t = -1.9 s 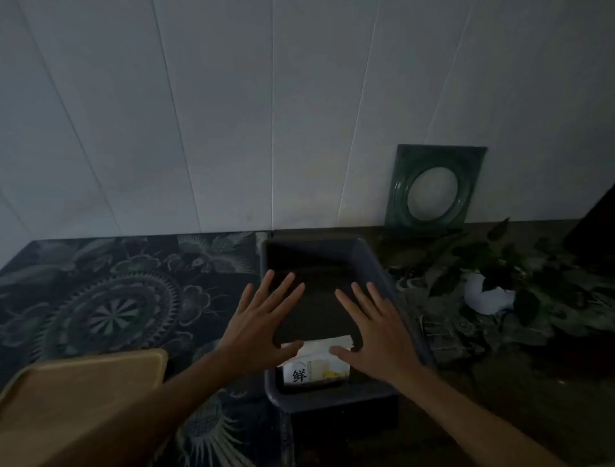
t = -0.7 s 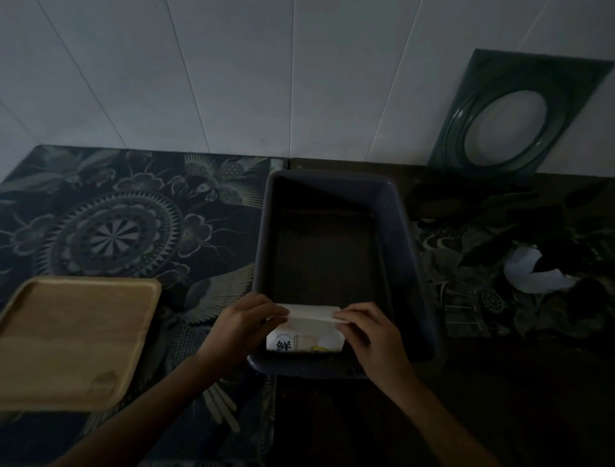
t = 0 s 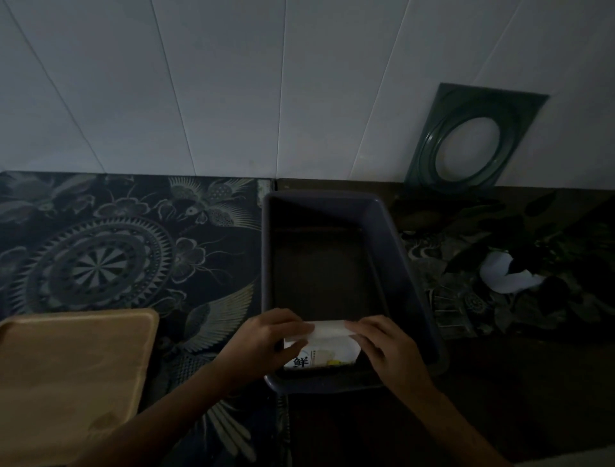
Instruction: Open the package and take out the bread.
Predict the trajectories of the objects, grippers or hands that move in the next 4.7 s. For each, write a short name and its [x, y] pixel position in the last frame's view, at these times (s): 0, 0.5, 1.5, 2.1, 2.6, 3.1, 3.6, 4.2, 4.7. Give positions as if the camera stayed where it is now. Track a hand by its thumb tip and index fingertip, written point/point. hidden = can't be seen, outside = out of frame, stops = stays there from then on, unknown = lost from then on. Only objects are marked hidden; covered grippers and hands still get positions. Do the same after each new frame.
white paper bread bag: [321, 346] [325, 343] [317, 339] [325, 331] stops
left hand: [306, 342]/[313, 328] [313, 324]/[318, 322] [324, 311]/[323, 317] [318, 288]/[324, 287] [325, 298]/[328, 297] [323, 299]/[328, 299] [326, 294]/[330, 294] [318, 290]/[323, 290] [321, 294]/[324, 294]
right hand: [355, 337]/[349, 320] [352, 324]/[351, 327] [329, 344]/[330, 341] [337, 399]/[336, 395] [334, 372]/[333, 373] [307, 355]/[301, 326] [300, 354]/[306, 310] [297, 353]/[298, 311] [303, 345]/[300, 312]

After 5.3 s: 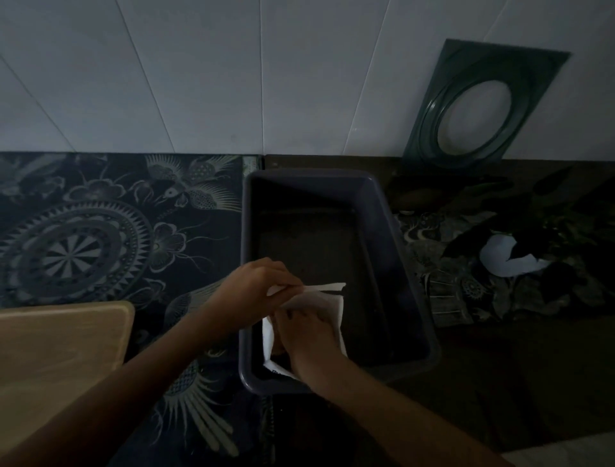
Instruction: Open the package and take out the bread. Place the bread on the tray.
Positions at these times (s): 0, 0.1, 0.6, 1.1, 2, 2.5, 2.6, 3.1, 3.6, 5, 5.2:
white paper bread bag: [304, 325] [304, 322] [302, 327] [295, 354] [311, 325] stops
square bread slice: hidden hidden [281, 335] [279, 335] [260, 316] [210, 377] [181, 406] outside outside [40, 410] [32, 412]
left hand: [300, 287]/[305, 285] [300, 286]/[305, 283] [292, 272]/[294, 286] [269, 254]/[283, 297] [231, 301]/[243, 248] [164, 347]/[197, 314] [135, 372]/[173, 337] outside/[49, 413] outside [25, 417]/[38, 397] [18, 417]/[33, 393]
right hand: [283, 345]/[283, 304] [285, 347]/[282, 304] [288, 347]/[280, 297] [279, 336]/[281, 285] [283, 317]/[301, 238] [228, 375]/[263, 299] [202, 400]/[240, 323] outside/[115, 400] outside/[32, 399] [66, 396]/[82, 382] [62, 395]/[87, 379]

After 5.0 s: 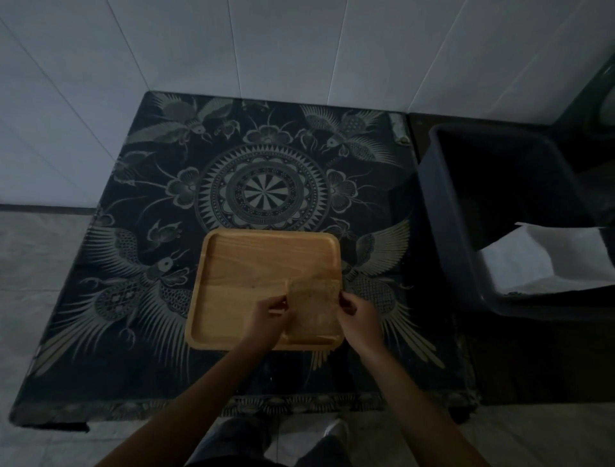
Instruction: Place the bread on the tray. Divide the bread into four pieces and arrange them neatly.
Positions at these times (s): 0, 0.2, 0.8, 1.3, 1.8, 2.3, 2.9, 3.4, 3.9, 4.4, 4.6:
square bread slice: [314, 307] [313, 307] [302, 311] [240, 304] [223, 311] [227, 314] [226, 315] [224, 316] [224, 310] stops
left hand: [291, 313]/[289, 300] [293, 312]/[290, 296] [278, 311]/[279, 301] [217, 302]/[216, 295] [202, 309]/[201, 299] [201, 314]/[204, 303] [200, 317]/[203, 305] [200, 310]/[203, 302] [261, 306]/[262, 285] [290, 313]/[287, 291] [289, 313]/[289, 293]
right hand: [331, 299]/[331, 292] [331, 298]/[335, 290] [323, 307]/[329, 297] [267, 293]/[273, 286] [248, 302]/[253, 297] [248, 305]/[254, 300] [249, 306]/[257, 295] [244, 304]/[254, 294] [316, 294]/[323, 282] [332, 307]/[339, 293] [334, 304]/[341, 296]

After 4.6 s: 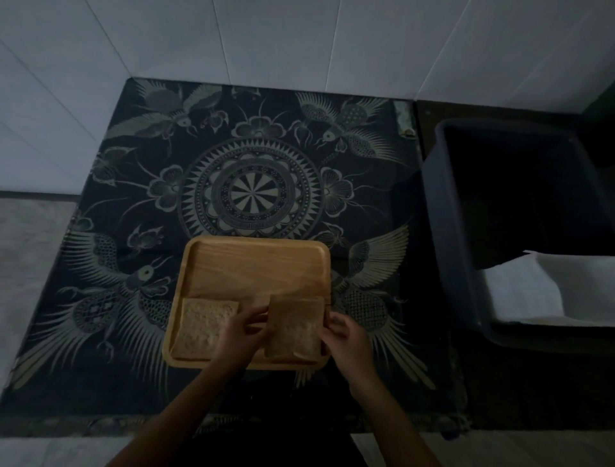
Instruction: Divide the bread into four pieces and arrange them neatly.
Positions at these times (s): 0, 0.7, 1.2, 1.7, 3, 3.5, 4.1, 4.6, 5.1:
square bread slice: [295, 327] [276, 312] [223, 277] [216, 270] stops
left hand: [271, 332]/[272, 310] [251, 314]/[253, 293] [199, 278]/[201, 259] [192, 268]/[192, 250] [191, 270]/[190, 256] [209, 282]/[208, 258] [273, 326]/[265, 298] [274, 335]/[268, 315] [276, 323]/[276, 307]
right hand: [318, 324]/[327, 313] [296, 309]/[305, 298] [245, 275]/[255, 266] [237, 269]/[249, 260] [235, 267]/[245, 251] [279, 277]/[288, 257] [315, 316]/[326, 297] [312, 326]/[326, 310] [317, 315]/[323, 303]

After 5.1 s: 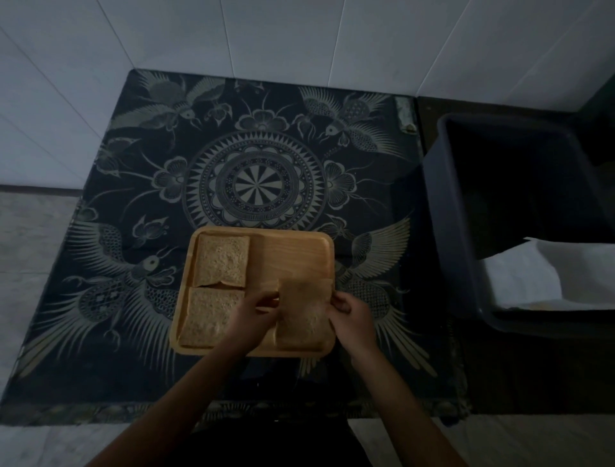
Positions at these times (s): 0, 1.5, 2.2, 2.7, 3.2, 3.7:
square bread slice: [305, 310] [302, 262] stops
square bread slice: [300, 344] [300, 344] [301, 321] stops
left hand: [282, 310]/[282, 295] [279, 262]/[279, 252] [278, 317]/[275, 308] [273, 327]/[273, 318] [274, 281]/[275, 266] [278, 284]/[277, 263]
right hand: [323, 303]/[328, 292] [325, 261]/[327, 253] [324, 312]/[327, 303] [319, 321]/[322, 310] [332, 283]/[329, 269] [330, 288]/[327, 274]

